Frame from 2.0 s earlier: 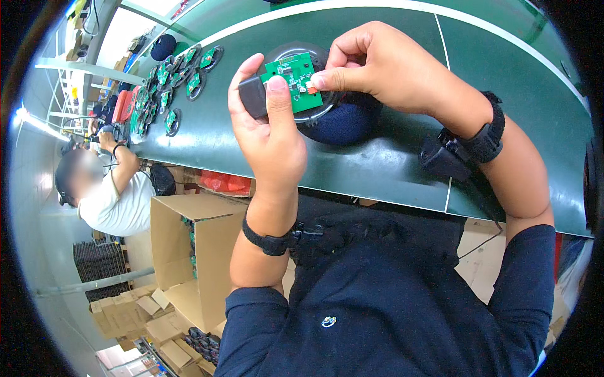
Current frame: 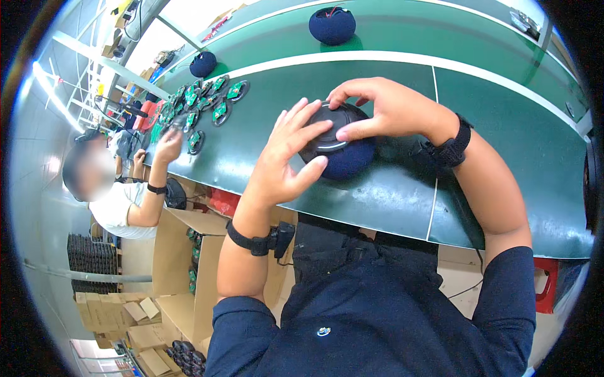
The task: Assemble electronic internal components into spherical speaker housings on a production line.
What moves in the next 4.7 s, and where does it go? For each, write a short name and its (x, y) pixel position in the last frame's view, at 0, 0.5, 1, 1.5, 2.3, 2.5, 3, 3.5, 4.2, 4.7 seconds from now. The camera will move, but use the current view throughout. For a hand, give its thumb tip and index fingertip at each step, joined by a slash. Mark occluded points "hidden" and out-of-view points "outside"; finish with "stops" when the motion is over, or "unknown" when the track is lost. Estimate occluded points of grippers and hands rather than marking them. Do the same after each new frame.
navy spherical speaker housing: (343, 151) (346, 152) (344, 155) (340, 152) (374, 109) (430, 59) (502, 51) stops
round cover with green circuit board: (332, 130) (340, 127) (339, 129) (329, 122) (373, 91) (436, 45) (504, 38) stops
small dark round disc: (329, 125) (330, 128) (329, 131) (230, 105) (310, 43) (309, 39) (329, 41) stops
navy spherical speaker housing: (332, 25) (332, 25) (332, 25) (332, 25) (332, 25) (332, 25) (332, 25) (355, 20) (320, 71) (323, 132)
left hand: (316, 148)/(326, 122) (331, 122)/(319, 112) (329, 115)/(321, 109) (241, 115)/(236, 106) (316, 49)/(310, 46) (317, 51)/(314, 51) (317, 48)/(312, 49) (316, 43)/(312, 45) (309, 30)/(312, 39) (238, 102)/(221, 94)
right hand: (343, 139)/(334, 108) (337, 158)/(330, 111) (335, 156)/(331, 107) (348, 145)/(327, 95) (375, 130)/(377, 72) (419, 67)/(442, 35) (426, 30)/(435, 20) (395, 39)/(405, 17) (397, 80)/(397, 49) (395, 135)/(382, 113)

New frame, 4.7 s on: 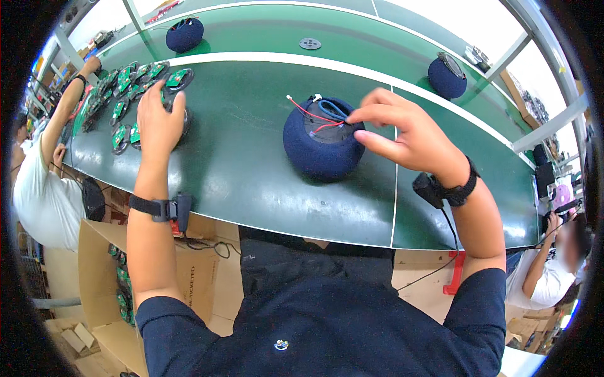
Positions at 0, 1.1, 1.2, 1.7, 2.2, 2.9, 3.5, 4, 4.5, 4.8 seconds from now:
navy spherical speaker housing: (324, 139) (314, 172) (310, 172) (307, 185) (341, 169) stops
round cover with green circuit board: (178, 80) (160, 93) (171, 88) (256, 185) (295, 145) (291, 158) (302, 157) (311, 159) (316, 156) (317, 158)
left hand: (179, 94)/(161, 81) (164, 101)/(145, 90) (165, 101)/(158, 86) (253, 189)/(233, 148) (298, 153)/(254, 112) (268, 149)/(251, 119) (270, 150)/(258, 133) (288, 156)/(270, 127) (292, 157)/(276, 127) (299, 154)/(286, 125)
right hand: (365, 147)/(354, 124) (331, 148)/(337, 129) (331, 147)/(328, 130) (321, 170)/(322, 142) (359, 164)/(352, 146) (349, 160)/(340, 155) (345, 174)/(341, 166) (346, 167)/(347, 157) stops

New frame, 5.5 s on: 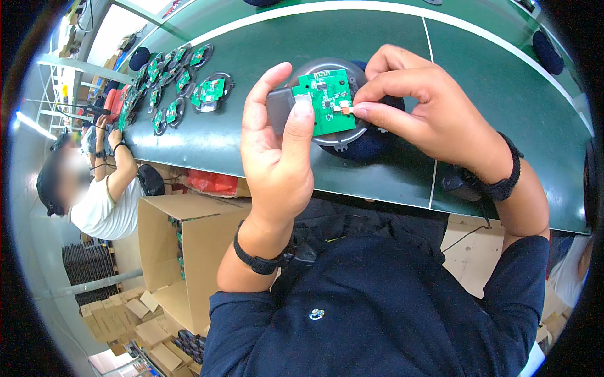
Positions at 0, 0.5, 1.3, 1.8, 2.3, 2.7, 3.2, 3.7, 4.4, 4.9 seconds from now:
round cover with green circuit board: (326, 103) (333, 105) (397, 162) (360, 149) (316, 109) (311, 97) (320, 89) (323, 80) (324, 81) (319, 82)
left hand: (306, 105)/(286, 68) (321, 106)/(298, 64) (395, 204)/(413, 194) (357, 171)/(332, 135) (299, 108)/(272, 79) (298, 98)/(269, 71) (310, 89)/(274, 58) (312, 81)/(285, 52) (310, 81)/(283, 51) (303, 82)/(282, 54)
right hand: (365, 118)/(366, 106) (359, 122)/(368, 118) (381, 96)/(367, 79) (374, 75)/(368, 64) (362, 78)/(348, 72) (357, 98)/(353, 88) (358, 101)/(363, 89) (355, 94)/(360, 81) (355, 91)/(356, 85) (358, 100)/(360, 81)

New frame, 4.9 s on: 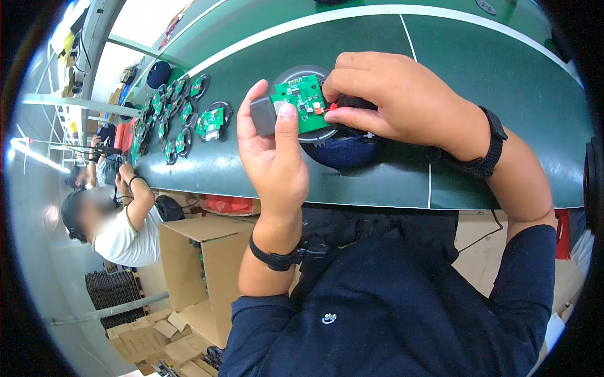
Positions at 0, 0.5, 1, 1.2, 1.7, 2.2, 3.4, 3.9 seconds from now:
round cover with green circuit board: (302, 104) (306, 107) (293, 104) (277, 108) (289, 108) (295, 97) (232, 116) (288, 107)
left hand: (287, 107)/(265, 83) (288, 104)/(270, 81) (273, 105)/(251, 83) (254, 114)/(232, 93) (270, 111)/(246, 86) (281, 101)/(251, 77) (208, 133)/(199, 120) (275, 115)/(248, 97)
right hand: (339, 116)/(339, 97) (341, 125)/(337, 110) (343, 119)/(344, 105) (347, 117)/(336, 102) (349, 106)/(334, 98) (331, 110)/(328, 100) (356, 92)/(356, 79) (343, 113)/(337, 103)

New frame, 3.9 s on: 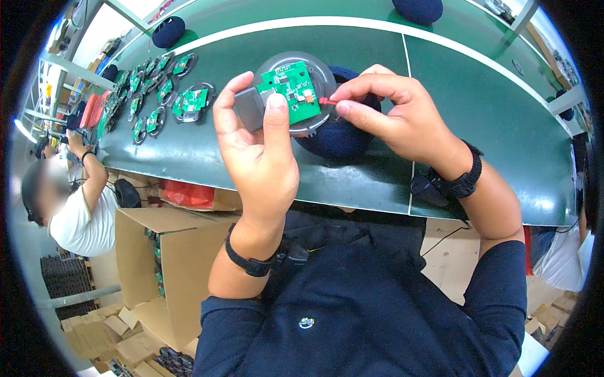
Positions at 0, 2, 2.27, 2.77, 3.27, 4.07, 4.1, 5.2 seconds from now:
round cover with green circuit board: (292, 93) (287, 90) (282, 94) (294, 88) (302, 92) (333, 158) (329, 156) (273, 111)
left hand: (279, 98)/(251, 76) (266, 98)/(243, 80) (273, 98)/(246, 69) (285, 95)/(249, 59) (293, 101)/(258, 66) (330, 181)/(322, 165) (326, 179)/(312, 159) (257, 110)/(236, 85)
right hand: (344, 110)/(338, 100) (338, 94)/(338, 79) (330, 105)/(329, 97) (327, 109)/(327, 100) (330, 115)/(335, 104) (310, 110)/(304, 95) (307, 110)/(301, 95) (317, 110)/(306, 99)

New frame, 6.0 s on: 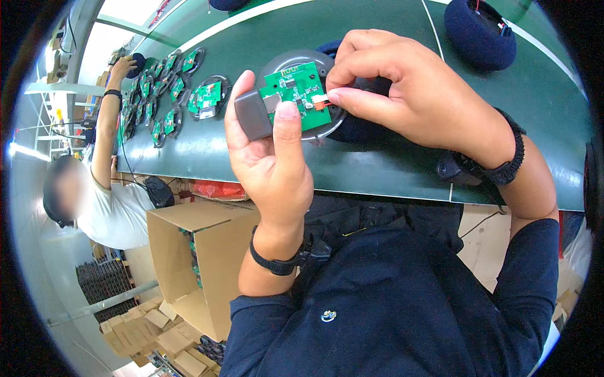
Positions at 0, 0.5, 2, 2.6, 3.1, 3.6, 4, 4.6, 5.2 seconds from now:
navy spherical speaker housing: (357, 100) (357, 100) (357, 100) (358, 107) (349, 95) (394, 71) outside outside outside
round cover with green circuit board: (299, 97) (305, 96) (329, 60) (350, 77) (333, 74) (386, 36) hidden hidden hidden
small dark round disc: hidden hidden (327, 44) (352, 75) outside outside outside outside outside
navy spherical speaker housing: (229, 4) (229, 4) (229, 4) (229, 4) (229, 4) (229, 4) (229, 4) outside (258, 95)
left hand: (284, 105)/(247, 76) (290, 104)/(255, 71) (313, 99)/(325, 66) (335, 67)/(318, 51) (284, 31)/(265, 35) outside outside (313, 1)/outside (238, 85)/(218, 66)
right hand: (342, 103)/(343, 91) (343, 102)/(349, 87) (366, 71)/(341, 35) (349, 110)/(352, 61) (352, 105)/(330, 37) (397, 111)/(388, 10) unknown

